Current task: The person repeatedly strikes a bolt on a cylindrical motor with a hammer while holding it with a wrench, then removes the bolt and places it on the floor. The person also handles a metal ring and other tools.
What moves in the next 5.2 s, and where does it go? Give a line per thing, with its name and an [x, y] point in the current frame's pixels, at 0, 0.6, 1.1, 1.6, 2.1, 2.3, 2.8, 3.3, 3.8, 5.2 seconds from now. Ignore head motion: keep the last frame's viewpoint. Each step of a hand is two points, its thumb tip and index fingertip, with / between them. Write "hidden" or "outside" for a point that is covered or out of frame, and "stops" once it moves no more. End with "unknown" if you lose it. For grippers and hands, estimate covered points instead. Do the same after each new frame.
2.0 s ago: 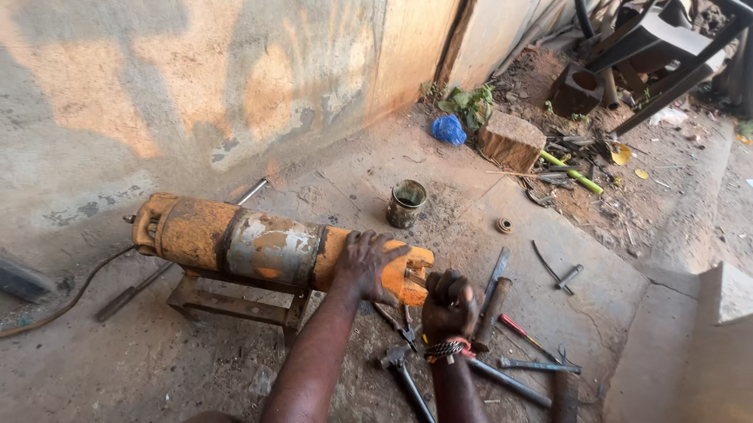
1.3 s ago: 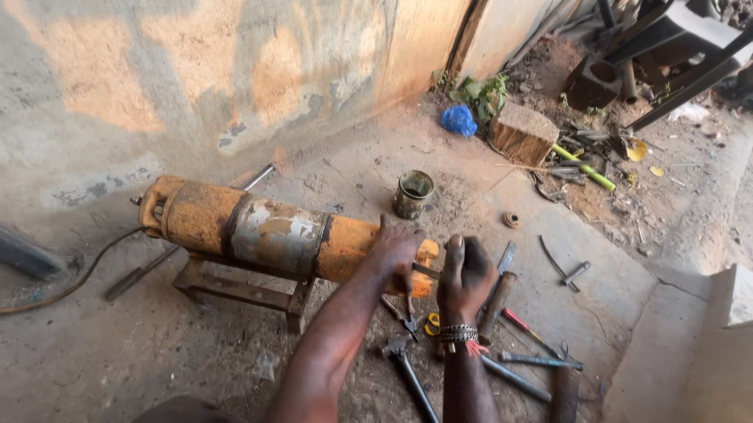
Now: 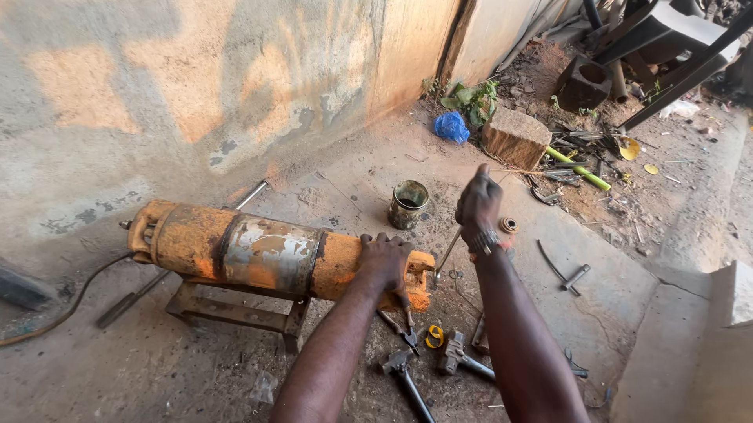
silver combination wrench: [456, 235] [451, 324] [442, 293] [437, 231] [435, 208] [439, 179] [514, 314] [495, 352] [460, 328] [435, 239]
left hand: [405, 312]/[408, 246] [410, 313]/[412, 244] [411, 313]/[408, 243] [414, 307]/[402, 262] [421, 293]/[404, 237] [417, 298]/[403, 241] [415, 311]/[423, 246] [417, 309]/[422, 239] [404, 310]/[418, 240] [406, 315]/[405, 259]
right hand: [484, 165]/[470, 196] [496, 300]/[472, 318] [467, 235]/[453, 246] [464, 163]/[459, 177] [437, 178]/[426, 193] [439, 168]/[437, 178] [531, 326]/[488, 310] [476, 316]/[468, 330] [447, 296]/[440, 309] [451, 173]/[449, 181]

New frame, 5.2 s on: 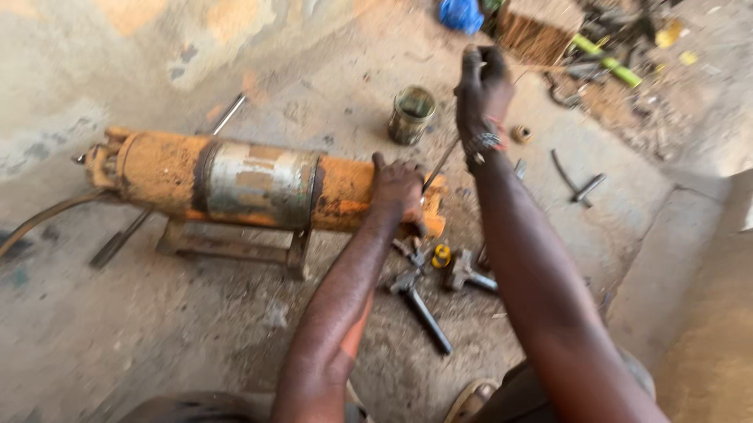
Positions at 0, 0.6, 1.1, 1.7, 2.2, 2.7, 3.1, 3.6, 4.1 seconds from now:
orange and silver cylindrical motor: [266, 186] [270, 162] [260, 168] [263, 175] [273, 180] [276, 179] [283, 172] [292, 176] [293, 176]
silver combination wrench: [453, 143] [516, 239] [551, 294] [648, 305] stops
small steel-handled hammer: [422, 311] [422, 311] [422, 311] [435, 308] [560, 335] [582, 294] [535, 267] [542, 204] [501, 225]
left hand: [423, 237]/[418, 175] [413, 181]/[422, 156] [429, 232]/[419, 157] [406, 239]/[427, 166] [417, 241]/[426, 168] [425, 228]/[433, 159] [438, 223]/[439, 152] [427, 198]/[443, 153] [439, 229]/[441, 155]
right hand: [471, 51]/[468, 65] [467, 60]/[466, 75] [485, 312]/[493, 291] [432, 320]/[431, 297] [547, 317]/[548, 307] [555, 291]/[553, 297] [501, 243]/[487, 250] [518, 190]/[509, 201] [484, 217]/[476, 225]

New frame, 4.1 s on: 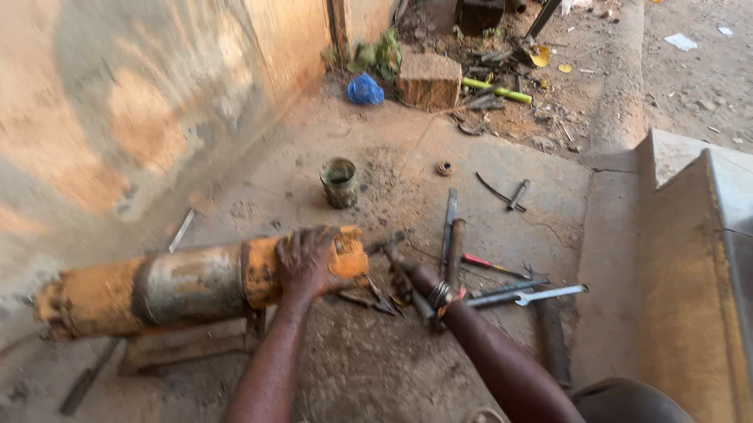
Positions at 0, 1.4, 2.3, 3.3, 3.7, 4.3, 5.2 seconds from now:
orange and silver cylindrical motor: [200, 283] [211, 273] [195, 286] [216, 258] [223, 283] [111, 269] [96, 293]
small steel-handled hammer: [404, 273] [510, 298] [510, 298] hidden hidden hidden hidden
metal pliers: [373, 301] [365, 308] [416, 270] hidden hidden hidden hidden
rusty metal stand: [188, 347] [188, 347] [188, 347] [188, 347] [188, 347] [160, 325] [183, 341]
left hand: [352, 292]/[335, 228] [352, 301]/[340, 236] [362, 293]/[336, 227] [147, 307]/[136, 310] [84, 335]/[85, 338] [77, 349]/[77, 352] [107, 360]/[100, 368]
right hand: [399, 269]/[394, 278] [376, 331]/[363, 314] [424, 277]/[423, 272] [364, 253]/[376, 229] [376, 272]/[382, 264] [281, 268]/[282, 241] [271, 219]/[263, 200]

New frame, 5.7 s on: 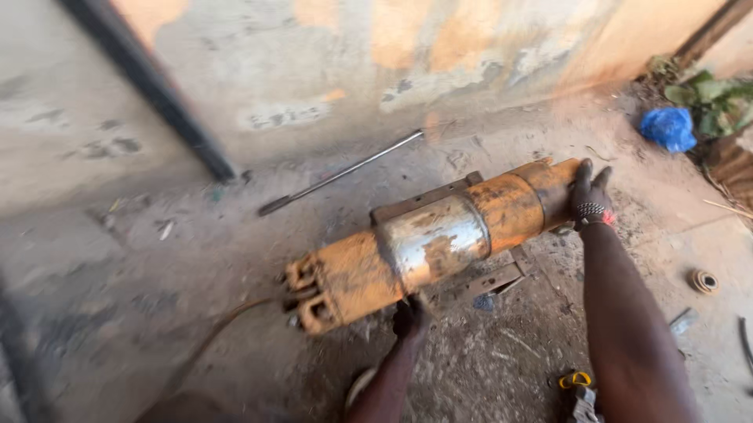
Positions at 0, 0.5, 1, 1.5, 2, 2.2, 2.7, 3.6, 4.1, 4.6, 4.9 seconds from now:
orange and silver cylindrical motor: [438, 239] [399, 195] [393, 223] [397, 210] [452, 162] [450, 152] [407, 162] [425, 163] [425, 165] [416, 167] [414, 166]
rusty metal stand: [465, 273] [343, 188] stops
left hand: [421, 289]/[407, 296] [246, 216]/[242, 219] [271, 275]/[278, 275] [293, 290]/[298, 283] [335, 241]/[338, 239] [331, 267]/[340, 288] [296, 251]/[280, 258] [342, 274]/[348, 270] [347, 262]/[341, 262] [335, 270]/[329, 267] [336, 260]/[351, 276]
right hand: [584, 167]/[611, 167] [469, 182]/[499, 175] [459, 197]/[476, 192] [450, 178]/[465, 165] [432, 214]/[462, 182] [428, 222]/[438, 179] [407, 255]/[411, 216] [360, 250]/[356, 206] [356, 261]/[357, 211] stops

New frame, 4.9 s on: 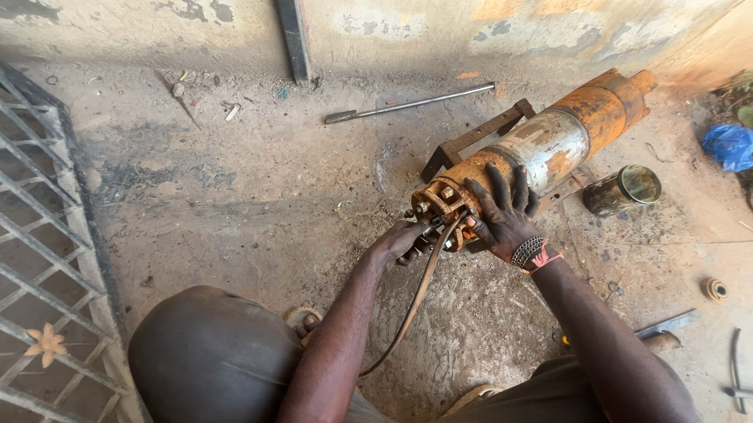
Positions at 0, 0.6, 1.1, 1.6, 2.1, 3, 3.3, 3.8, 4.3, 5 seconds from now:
orange and silver cylindrical motor: [541, 152] [542, 160] [554, 168] [508, 158] [547, 163] [573, 164] [577, 174] [562, 185] [581, 177] [568, 184]
orange metal ring: [714, 289] [714, 289] [714, 289] [714, 289] [669, 249] hidden hidden [650, 244] [666, 247] [693, 252]
left hand: [425, 221]/[432, 240] [431, 228]/[424, 235] [425, 187]/[416, 187] [448, 194]/[418, 152] [477, 213]/[482, 166] [525, 212]/[514, 166] [544, 228]/[532, 181] [531, 232]/[517, 181] [547, 230]/[534, 183] [537, 231]/[528, 182]
right hand: [465, 222]/[467, 180] [464, 225]/[469, 186] [565, 265]/[567, 214] [587, 292]/[610, 282] [621, 276]/[660, 249] [607, 183]/[604, 179] [612, 207]/[609, 206] [638, 228]/[618, 223] [625, 237]/[621, 237] [680, 236]/[655, 217]

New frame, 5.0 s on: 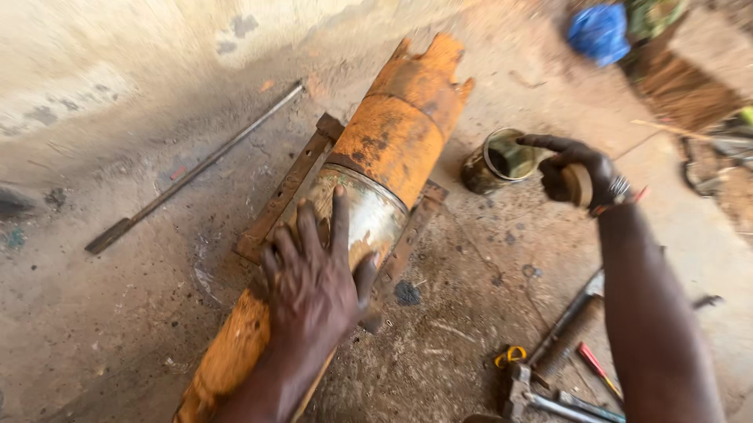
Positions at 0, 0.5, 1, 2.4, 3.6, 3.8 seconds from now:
orange and silver cylindrical motor: [351, 211] outside stops
left hand: [372, 258]/[332, 195] outside/[416, 363] outside outside outside outside
right hand: [558, 160]/[524, 144] outside/[450, 266] outside outside outside outside/[194, 376]

